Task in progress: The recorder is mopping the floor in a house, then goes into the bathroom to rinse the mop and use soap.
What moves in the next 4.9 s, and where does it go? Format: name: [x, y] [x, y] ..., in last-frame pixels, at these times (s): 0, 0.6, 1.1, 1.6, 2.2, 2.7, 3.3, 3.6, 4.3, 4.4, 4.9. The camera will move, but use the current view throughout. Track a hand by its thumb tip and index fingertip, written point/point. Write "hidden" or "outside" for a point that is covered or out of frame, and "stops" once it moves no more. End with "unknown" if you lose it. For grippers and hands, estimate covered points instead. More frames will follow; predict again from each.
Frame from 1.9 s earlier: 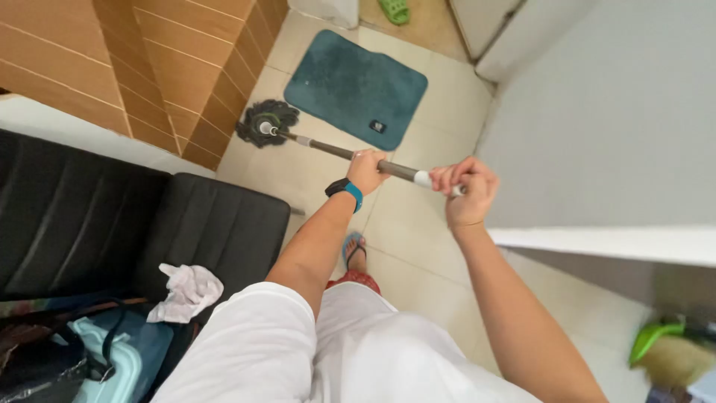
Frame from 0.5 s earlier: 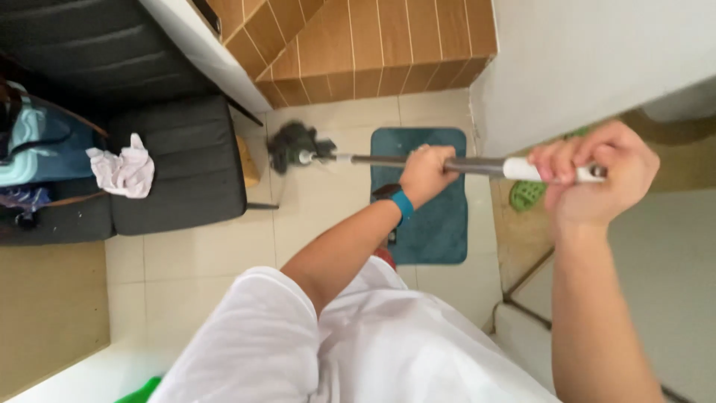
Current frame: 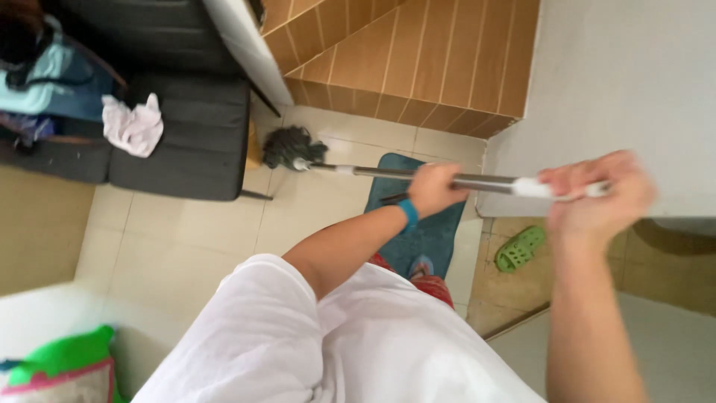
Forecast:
string mop with metal handle: [378, 172] [332, 271] [272, 263] [214, 354] [107, 265] [96, 356] outside outside outside outside [108, 375]
white cloth mat with pink border: [58, 385] [58, 385] [58, 385] [58, 385] [58, 385] [58, 385] [58, 385] [58, 385] outside [69, 401] [112, 226]
left hand: [469, 191]/[460, 182] [383, 228]/[378, 227] [314, 219]/[311, 216] [244, 294]/[243, 300] [162, 229]/[156, 231] [90, 291]/[93, 294] outside [25, 400]/[25, 399] [6, 402]/outside [6, 389]/outside [31, 335]/[20, 333]
right hand: [618, 168]/[598, 182] [435, 163]/[438, 188] [356, 200]/[354, 209] [207, 287]/[215, 297] [100, 274]/[110, 281] outside outside [47, 358]/[56, 355] outside/[44, 397] [35, 388]/[43, 384] outside

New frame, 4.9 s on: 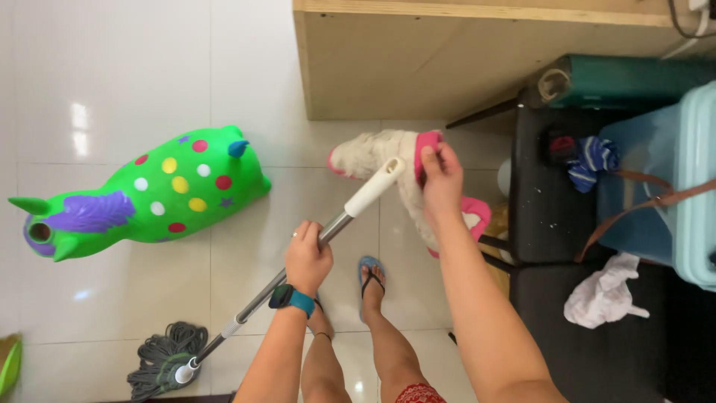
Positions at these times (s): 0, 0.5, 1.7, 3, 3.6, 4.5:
string mop with metal handle: [263, 297] [261, 303] [339, 266] [339, 266] [349, 263] [221, 291]
white cloth mat with pink border: [405, 174] [394, 162] [394, 162] [413, 145] [378, 161] [378, 161]
left hand: [320, 244]/[321, 233] [311, 246]/[310, 236] [330, 219]/[334, 233] [331, 167]/[304, 127] [347, 272]/[340, 252] [256, 240]/[252, 242]
right hand: [424, 150]/[420, 154] [374, 240]/[373, 245] [362, 213]/[360, 214] [459, 161]/[465, 152] [376, 239]/[371, 236] [260, 226]/[248, 225]

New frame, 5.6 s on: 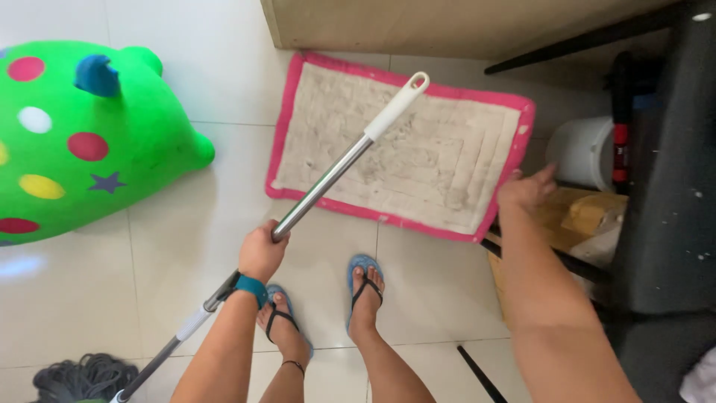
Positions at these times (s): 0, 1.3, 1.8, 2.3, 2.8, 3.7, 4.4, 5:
string mop with metal handle: [224, 291] [146, 361] [203, 398] outside outside outside outside outside
white cloth mat with pink border: [399, 148] [462, 310] stops
green inflatable toy horse: [73, 137] [243, 153] [384, 138] stops
left hand: [287, 233]/[281, 231] [210, 281]/[205, 279] [291, 323]/[270, 324] outside outside outside outside outside
right hand: [515, 171]/[544, 161] [360, 151]/[369, 143] [486, 202]/[456, 189] unknown

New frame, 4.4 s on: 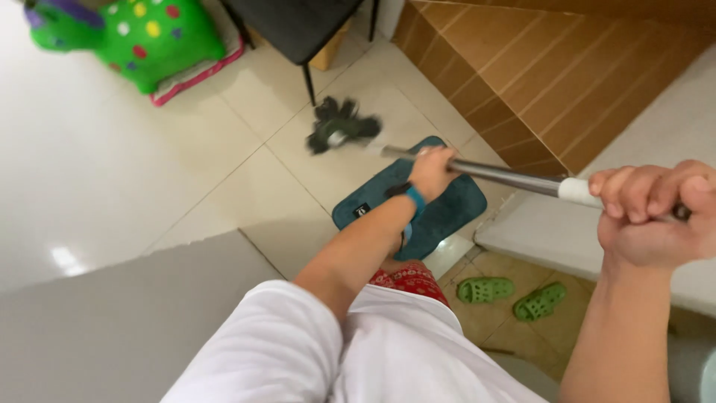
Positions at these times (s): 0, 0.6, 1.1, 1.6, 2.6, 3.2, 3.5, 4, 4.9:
string mop with metal handle: [401, 154] [494, 161] [563, 215] [616, 383] outside outside outside outside outside
left hand: [456, 172]/[452, 163] [500, 194]/[505, 182] [618, 266]/[606, 254] outside outside outside outside outside outside
right hand: [686, 186]/[653, 215] outside/[694, 305] [713, 356]/[686, 315] [583, 346]/[580, 347] outside outside outside outside outside

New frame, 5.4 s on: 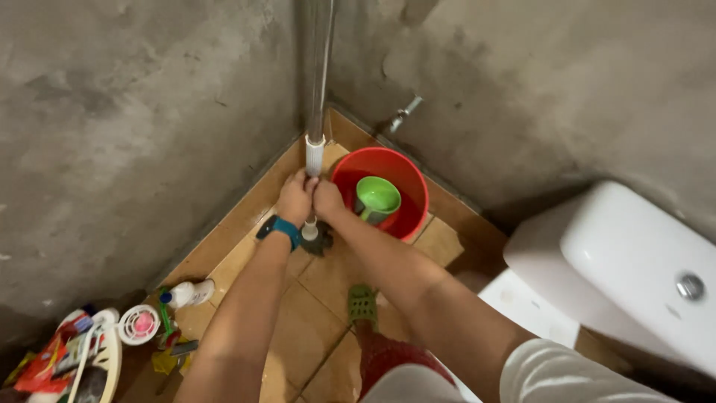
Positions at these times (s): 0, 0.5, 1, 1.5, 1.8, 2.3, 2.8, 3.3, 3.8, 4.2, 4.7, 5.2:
string mop with metal handle: [315, 137] [351, 102] [351, 102] [351, 102] [351, 102] [345, 126] [331, 128] stops
green plastic water dipper: [377, 197] [377, 197] [377, 197] [377, 197] [392, 201] [405, 214] [380, 188] [366, 185] [383, 188] [399, 210] [371, 195] [375, 184]
metal faucet with lever handle: [404, 114] [413, 105] [410, 109] [414, 124] stops
left hand: [315, 179]/[308, 173] [372, 142]/[361, 140] [384, 149]/[377, 147] [348, 199]/[348, 198] [336, 209]/[336, 204] [339, 180]/[343, 170] [329, 199]/[331, 195] [329, 216]/[331, 215] [329, 223]/[328, 219] [318, 239]/[318, 234] [323, 234]/[324, 231] [328, 216]/[329, 213]
right hand: [310, 187]/[315, 193] [389, 114]/[416, 99] [414, 121]/[408, 102] [388, 213]/[384, 213] [380, 223]/[380, 221] [390, 233]/[396, 234] [370, 223]/[371, 225] [341, 227]/[347, 230] [360, 230]/[365, 227] [380, 223]/[383, 222] [368, 225]/[367, 231] [350, 224]/[356, 225]

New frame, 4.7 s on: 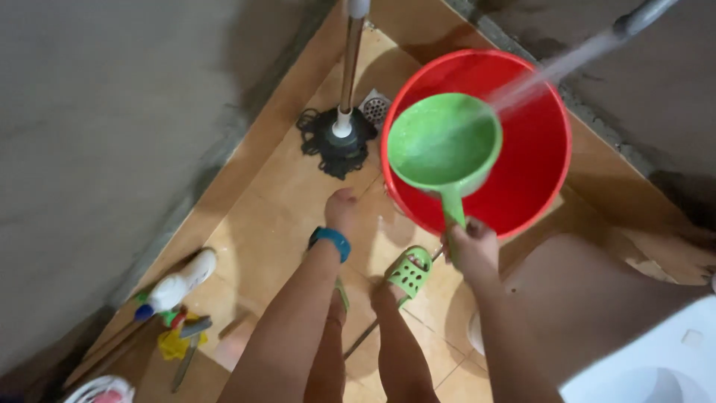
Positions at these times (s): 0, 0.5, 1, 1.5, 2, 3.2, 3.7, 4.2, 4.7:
string mop with metal handle: [357, 16] [357, 16] [357, 16] [357, 16] [357, 16] [357, 16] [357, 16] [357, 16] outside
green plastic water dipper: [444, 146] [461, 132] [457, 141] [434, 146] [448, 152] stops
left hand: [354, 200]/[354, 193] [361, 173]/[362, 168] [356, 184]/[358, 175] [336, 201]/[338, 192] [354, 187]/[356, 183] [460, 107]/[468, 96] [501, 74]/[509, 63] [389, 131]/[394, 121] [344, 157]/[342, 145]
right hand: [449, 222]/[446, 230] [425, 239]/[436, 238] [439, 233]/[449, 226] [419, 171]/[421, 176] [442, 253]/[440, 249] [517, 87]/[513, 86] [598, 49]/[626, 14] [412, 116]/[403, 106] [383, 3]/outside

